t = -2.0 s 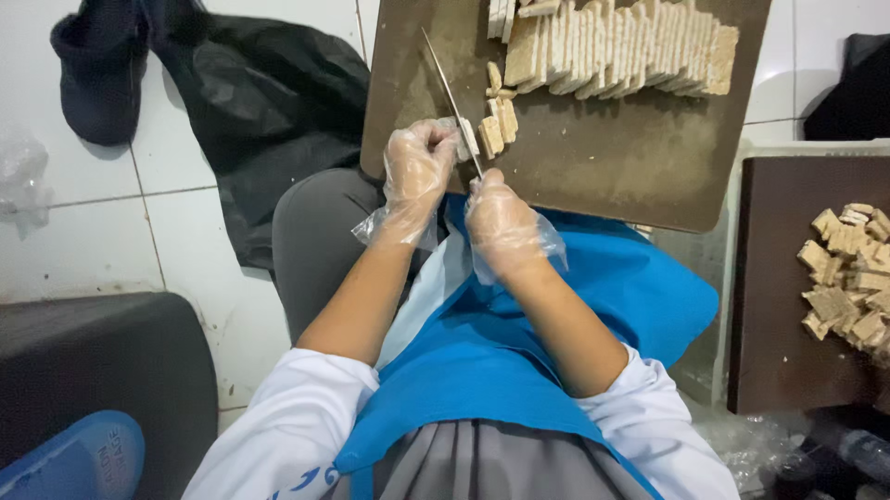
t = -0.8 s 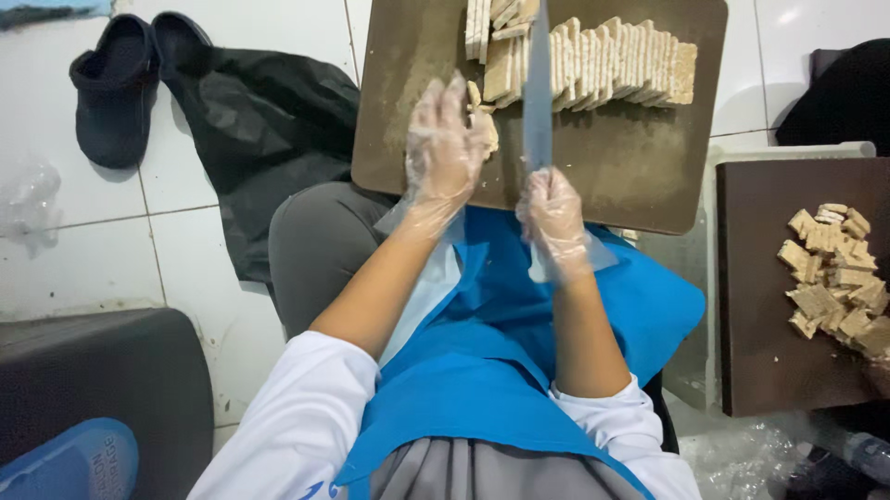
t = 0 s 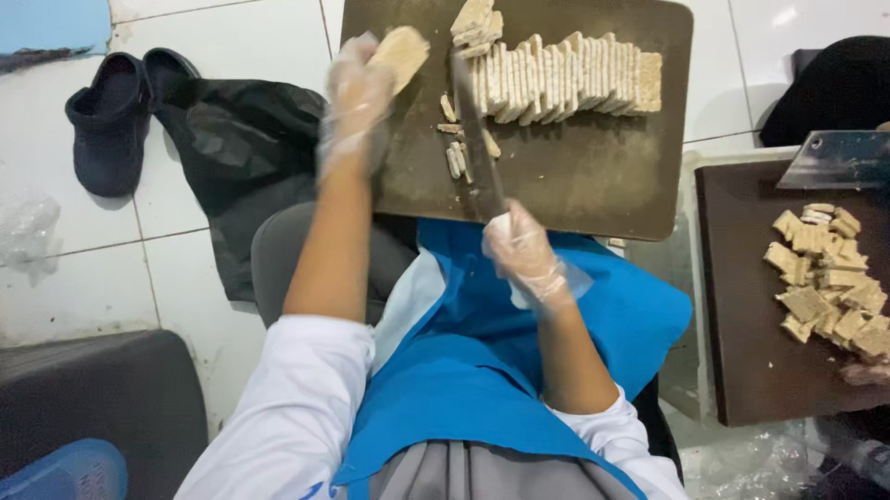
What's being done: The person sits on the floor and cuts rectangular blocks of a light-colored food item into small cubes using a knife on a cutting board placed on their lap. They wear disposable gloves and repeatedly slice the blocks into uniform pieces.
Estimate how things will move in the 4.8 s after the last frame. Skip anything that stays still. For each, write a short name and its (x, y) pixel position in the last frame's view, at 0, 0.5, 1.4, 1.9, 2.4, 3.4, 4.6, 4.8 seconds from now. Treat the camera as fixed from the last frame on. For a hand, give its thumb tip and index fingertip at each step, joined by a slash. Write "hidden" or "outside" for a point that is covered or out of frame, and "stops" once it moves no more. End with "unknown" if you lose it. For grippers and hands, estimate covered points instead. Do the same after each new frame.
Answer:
white-handled chef's knife: (483, 169) (480, 168) (473, 154) (465, 159) (464, 148) (462, 144) (456, 152) (455, 152)
small tempeh end piece: (458, 161) (482, 148) (479, 146) (479, 146) (479, 146) hidden hidden hidden
stack of tempeh slices: (396, 60) (423, 152) stops
left hand: (378, 86)/(386, 69) (418, 166)/(409, 120) (444, 171)/(431, 126) (442, 175)/(433, 131) (448, 183)/(432, 126) (441, 180)/(433, 138) stops
right hand: (487, 229)/(489, 206) (482, 217)/(487, 204) (478, 216)/(486, 204) (471, 217)/(490, 219) (468, 190)/(486, 197) (471, 201)/(490, 206) (463, 204)/(483, 209) (461, 196)/(478, 203)

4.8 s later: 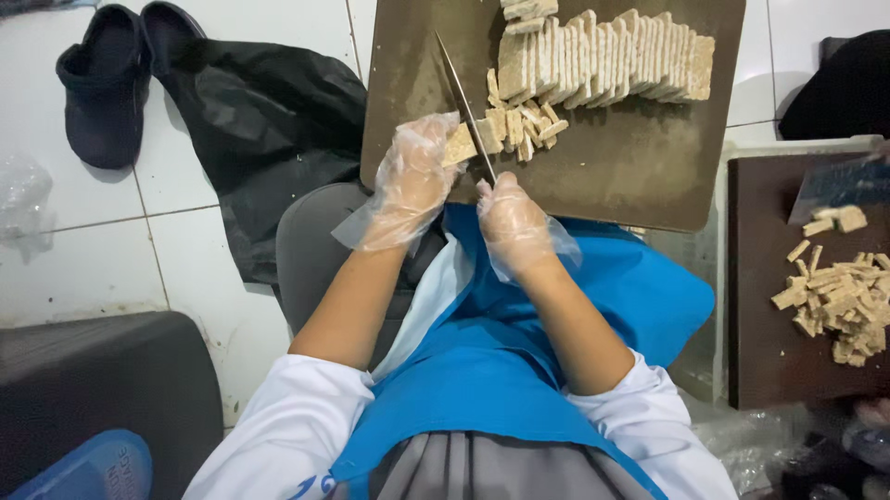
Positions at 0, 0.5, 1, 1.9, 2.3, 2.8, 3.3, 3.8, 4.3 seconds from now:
left hand: (458, 167)/(456, 121) (458, 167)/(457, 122) (471, 162)/(456, 113) (449, 142)/(445, 128) (453, 141)/(447, 131) stops
right hand: (481, 185)/(498, 192) (489, 199)/(508, 205) (486, 187)/(503, 194) (484, 192)/(502, 197) (483, 203)/(501, 209) (486, 196)/(501, 200) (476, 200)/(493, 207) (480, 198)/(497, 206) (470, 185)/(485, 192)

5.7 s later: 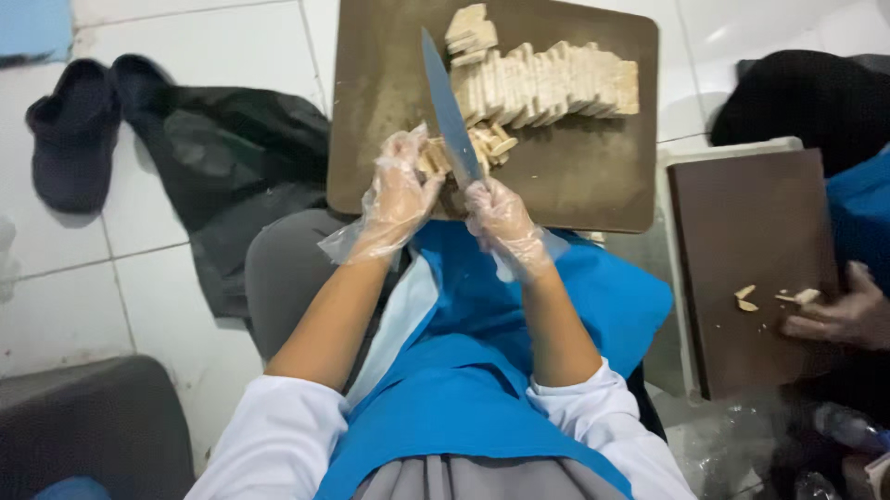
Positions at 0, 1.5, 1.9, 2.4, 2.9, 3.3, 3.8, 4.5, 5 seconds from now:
white-handled chef's knife: (459, 142) (548, 135) (550, 134) (556, 138) (563, 138) (426, 195) (448, 175) (451, 176) (454, 165)
stack of tempeh slices: (432, 157) (444, 130) (444, 130) (444, 130) (444, 130) (444, 130) hidden hidden hidden
stack of tempeh slices: (471, 32) (477, 31) (489, 32) (495, 33) (483, 2) (371, 86) (400, 137) (411, 160) (413, 164)
left hand: (438, 179)/(423, 129) (458, 41)/(447, 26) (492, 5)/(475, 16) (479, 41)/(483, 33) outside (361, 107)/(365, 73) (422, 158)/(388, 111) (414, 190)/(398, 132) (419, 183)/(405, 130)
right hand: (473, 189)/(472, 203) (528, 169)/(529, 169) (532, 169)/(533, 168) (538, 174)/(537, 177) (544, 177)/(542, 174) (451, 236)/(444, 226) (461, 223)/(459, 205) (463, 233)/(462, 210) (468, 226)/(473, 197)

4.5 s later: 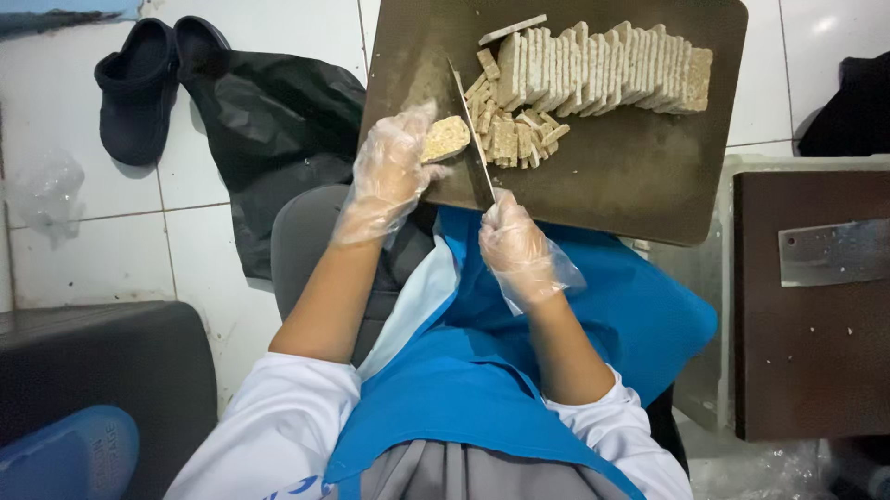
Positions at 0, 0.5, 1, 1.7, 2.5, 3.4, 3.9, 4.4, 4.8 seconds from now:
white-handled chef's knife: (481, 160) (485, 148) (501, 157) (488, 153) (485, 161) (483, 136) (478, 156) (477, 157) (471, 146)
stack of tempeh slices: (441, 139) (442, 143) (430, 147) (447, 143) (451, 143) (459, 136) (455, 137) (456, 141) (456, 146)
left hand: (441, 171)/(429, 109) (447, 164)/(436, 106) (506, 152)/(521, 146) (453, 169)/(441, 112) (451, 148)/(450, 116) (448, 141)/(452, 113) stops
right hand: (489, 220)/(490, 196) (495, 213)/(503, 183) (515, 212)/(520, 185) (496, 213)/(507, 197) (492, 217)/(508, 217) (488, 192)/(506, 199) (482, 216)/(501, 222) (483, 213)/(504, 222) (474, 197)/(493, 204)

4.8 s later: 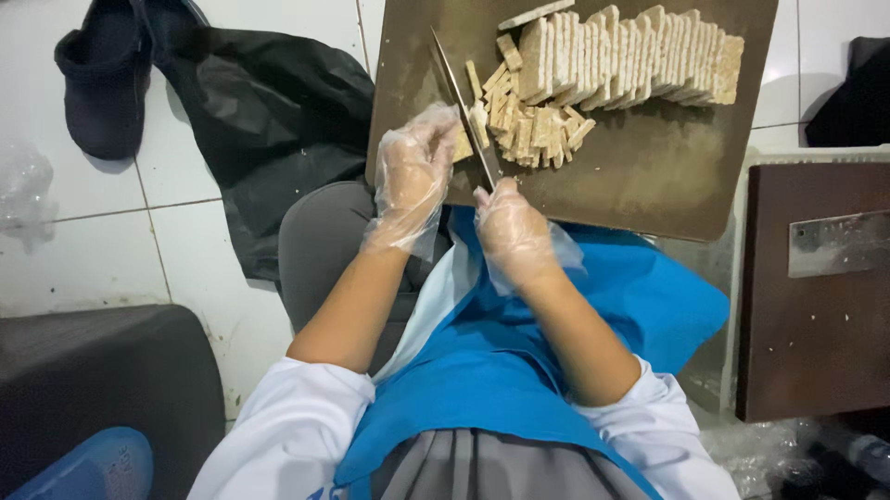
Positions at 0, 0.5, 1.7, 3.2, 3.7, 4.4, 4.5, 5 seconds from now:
white-handled chef's knife: (474, 136) (479, 155) (470, 136) (474, 145) (474, 150) (471, 143) (472, 152) (462, 131)
right hand: (479, 191)/(499, 198) (487, 217)/(507, 225) (482, 198)/(502, 206) (481, 208)/(503, 215) (485, 212)/(503, 218) (483, 204)/(503, 210) (482, 214)/(502, 221) (469, 182)/(486, 187)

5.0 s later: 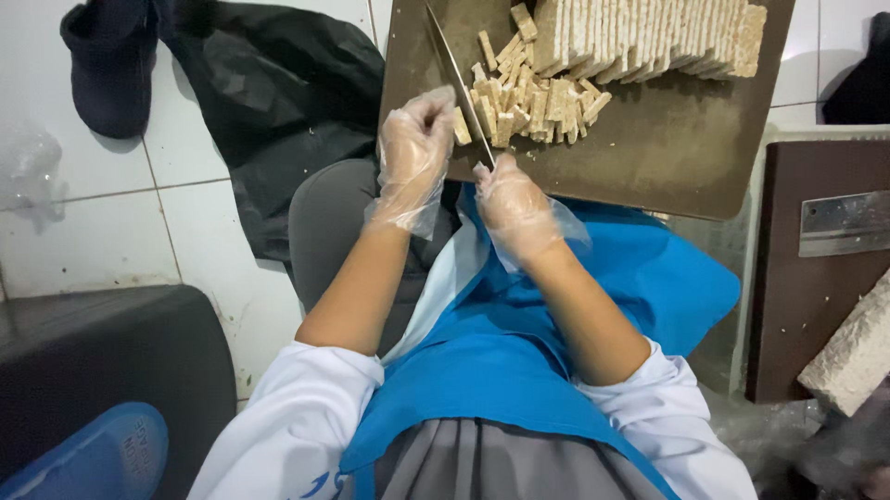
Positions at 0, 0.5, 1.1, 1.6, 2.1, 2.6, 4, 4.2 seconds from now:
white-handled chef's knife: (470, 114) (478, 146) (494, 108) (629, 100) (630, 91) (625, 97) (489, 134) (496, 129)
stack of tempeh slices: (551, 35) (551, 35) (551, 35) (551, 35) (537, 9) (544, 10) (455, 136) (457, 134)
single tempeh slice: hidden hidden outside outside (468, 26) (489, 26) stops
left hand: (452, 110)/(452, 99) (455, 116)/(454, 109) (463, 120)/(464, 92) (484, 27)/(486, 18) outside outside (450, 165)/(442, 91) (451, 162)/(446, 98)
right hand: (476, 167)/(494, 173) (490, 204)/(509, 213) (508, 171)/(510, 181) (603, 154)/(593, 158) (604, 136)/(589, 148) (601, 136)/(588, 149) (489, 194)/(499, 190) (494, 192)/(504, 189)

